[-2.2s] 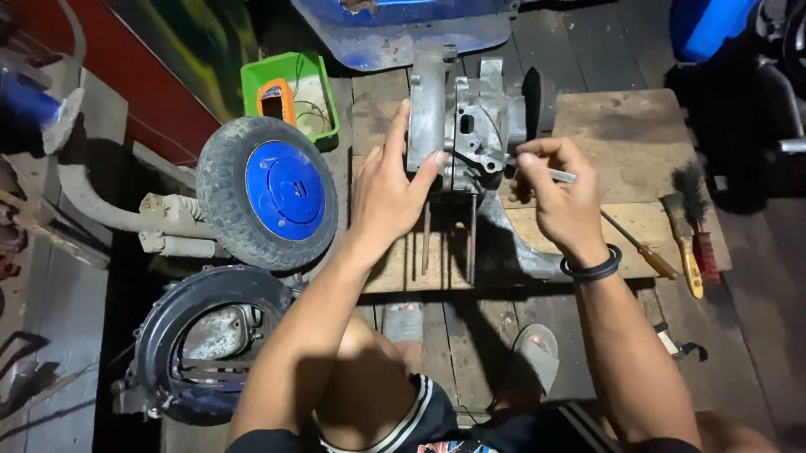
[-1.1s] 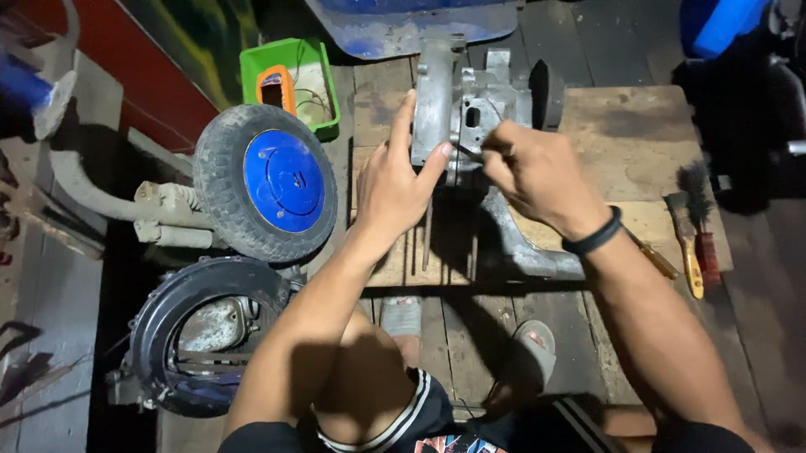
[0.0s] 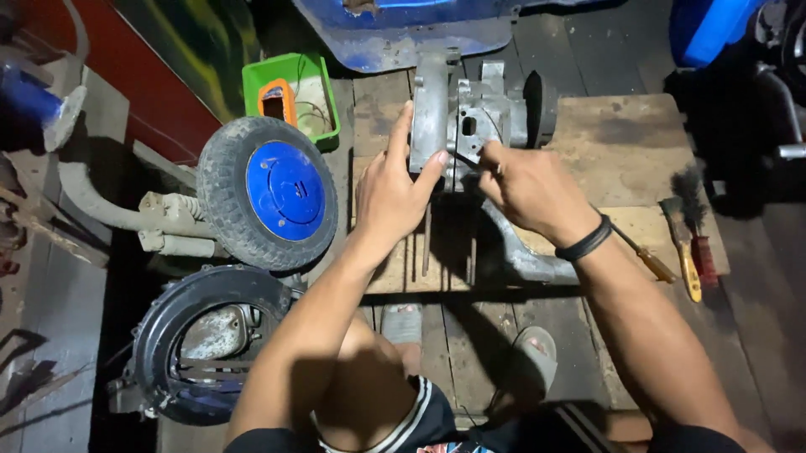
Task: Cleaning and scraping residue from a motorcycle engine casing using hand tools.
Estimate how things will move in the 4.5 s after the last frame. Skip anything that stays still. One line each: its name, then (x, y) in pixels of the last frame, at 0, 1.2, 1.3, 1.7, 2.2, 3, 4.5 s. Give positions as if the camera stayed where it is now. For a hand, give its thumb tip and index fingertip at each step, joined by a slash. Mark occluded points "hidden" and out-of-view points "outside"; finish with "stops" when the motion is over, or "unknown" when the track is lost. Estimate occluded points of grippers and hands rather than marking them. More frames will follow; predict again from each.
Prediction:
thin metal scraper: (481, 164) (479, 154) (476, 162) (479, 165) (472, 160) (473, 154) (465, 139)
left hand: (442, 159)/(407, 108) (440, 155)/(418, 125) (441, 155)/(419, 132) (434, 156)/(420, 139) (437, 157)/(422, 147) (434, 155)/(421, 149) (434, 156)/(421, 166)
right hand: (486, 172)/(496, 172) (474, 155)/(476, 150) (467, 167)/(469, 163) (473, 167)/(476, 167) (468, 164)/(469, 161) (472, 159)/(478, 158) (459, 142)/(469, 140)

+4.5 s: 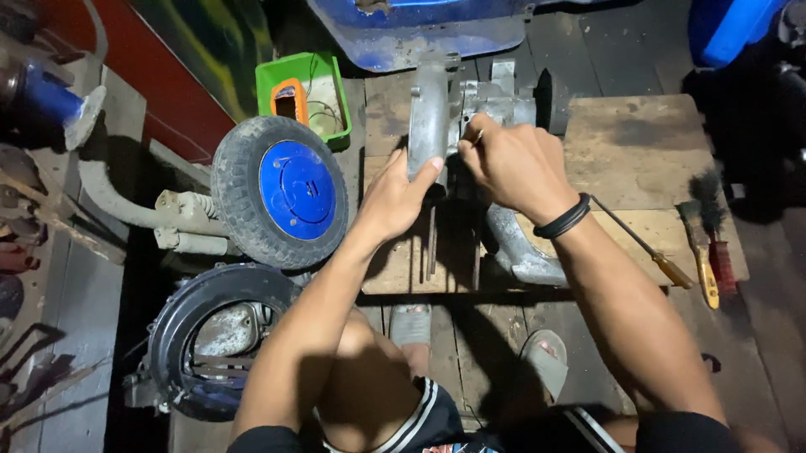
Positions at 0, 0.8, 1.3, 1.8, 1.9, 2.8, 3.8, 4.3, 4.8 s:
thin metal scraper: (474, 141) (467, 144) (476, 145) (466, 147) (470, 144) (473, 159) (475, 171) (612, 148) (516, 142)
left hand: (442, 159)/(429, 168) (438, 157)/(428, 166) (439, 158)/(428, 165) (441, 156)/(429, 165) (440, 156)/(428, 165) (437, 161)/(423, 132) (442, 159)/(426, 133) (442, 160)/(422, 127) (454, 154)/(426, 121)
right hand: (467, 145)/(478, 142) (466, 150)/(474, 146) (472, 145)/(488, 148) (464, 151)/(470, 146) (470, 148)/(473, 144) (474, 165)/(472, 159) (473, 181)/(485, 182) (587, 146)/(596, 151) (505, 137)/(516, 140)

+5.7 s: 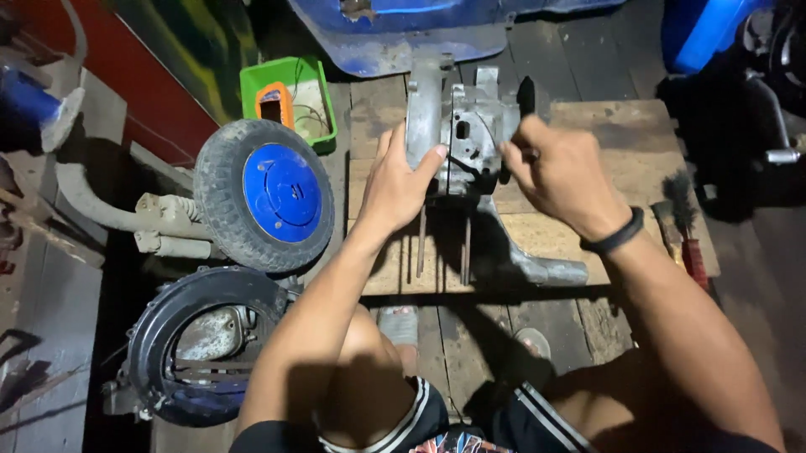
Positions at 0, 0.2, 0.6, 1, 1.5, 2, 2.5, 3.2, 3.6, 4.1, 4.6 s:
thin metal scraper: (519, 154) (513, 147) (540, 152) (498, 188) (544, 162) (531, 166) (536, 168) (526, 179) (532, 161) stops
right hand: (505, 146)/(521, 151) (503, 145)/(518, 151) (516, 152)/(524, 150) (488, 189)/(495, 190) (534, 158)/(541, 161) (520, 157)/(531, 158) (518, 167)/(522, 160) (511, 173)/(508, 170) (517, 163)/(523, 154) (515, 152)/(519, 151) (503, 163)/(517, 159)

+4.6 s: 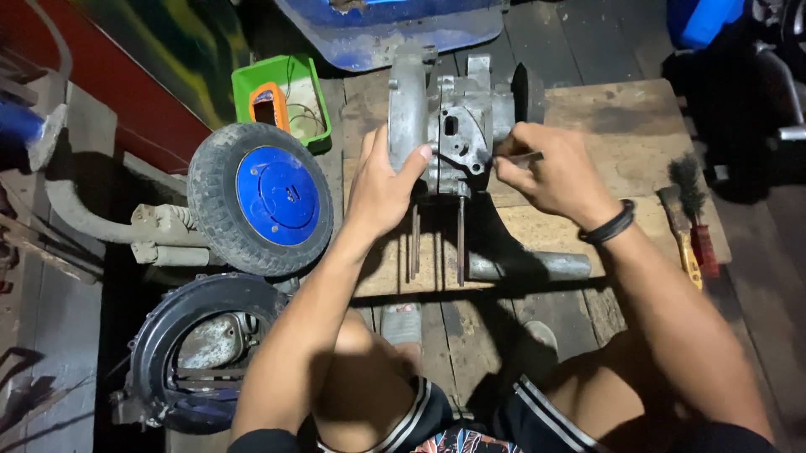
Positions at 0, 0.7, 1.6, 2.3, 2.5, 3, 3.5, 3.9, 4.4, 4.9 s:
thin metal scraper: (519, 157) (520, 159) (523, 182) (514, 211) (512, 209) (519, 187) (535, 183) (519, 200) (526, 192) (518, 153)
right hand: (494, 161)/(508, 156) (503, 157)/(513, 157) (511, 178)/(514, 171) (513, 200)/(524, 212) (513, 201)/(518, 210) (518, 183)/(532, 189) (519, 177)/(520, 171) (510, 196)/(513, 191) (509, 189)/(511, 182) (496, 156)/(504, 155)

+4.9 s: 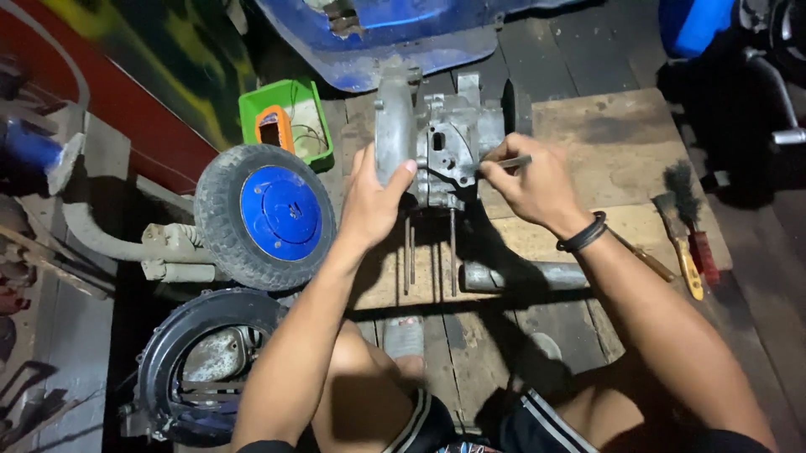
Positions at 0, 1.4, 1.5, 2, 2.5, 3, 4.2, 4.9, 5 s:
thin metal scraper: (505, 164) (496, 167) (502, 166) (540, 172) (521, 216) (503, 226) (497, 235) (506, 140) (501, 122)
left hand: (413, 165)/(392, 143) (416, 168)/(395, 144) (418, 167)/(396, 144) (412, 173)/(393, 151) (413, 171)/(394, 155) (410, 169)/(390, 153) (408, 175)/(391, 158) stops
right hand: (483, 167)/(491, 166) (488, 175)/(497, 169) (492, 169)/(503, 162) (517, 172)/(527, 167) (493, 209)/(503, 210) (483, 215)/(489, 216) (484, 230)/(491, 232) (495, 148)/(503, 145) (487, 138)/(497, 137)

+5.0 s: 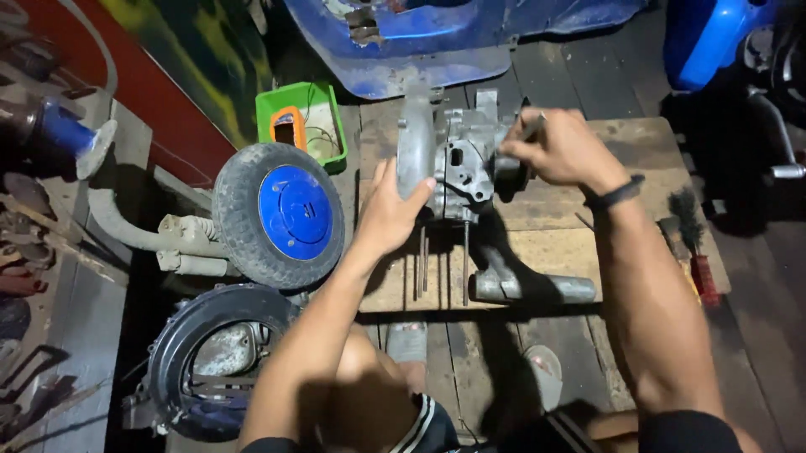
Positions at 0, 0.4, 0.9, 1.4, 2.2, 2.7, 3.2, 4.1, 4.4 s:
thin metal scraper: (523, 135) (508, 119) (501, 134) (487, 122) (467, 137) (454, 136) (462, 143) (455, 116) (453, 125)
left hand: (433, 183)/(417, 167) (433, 184)/(417, 166) (438, 182)/(420, 164) (441, 184)/(421, 162) (428, 174)/(399, 145) (429, 175)/(400, 148) (425, 176)/(399, 149) (429, 176)/(405, 150) (430, 176)/(406, 154)
right hand: (508, 149)/(517, 149) (506, 118)/(517, 118) (482, 145)/(497, 144) (468, 131)/(479, 124) (481, 153)/(478, 145) (461, 141)/(465, 142) (469, 141)/(478, 151) (460, 121)/(485, 119) (459, 134)/(473, 132)

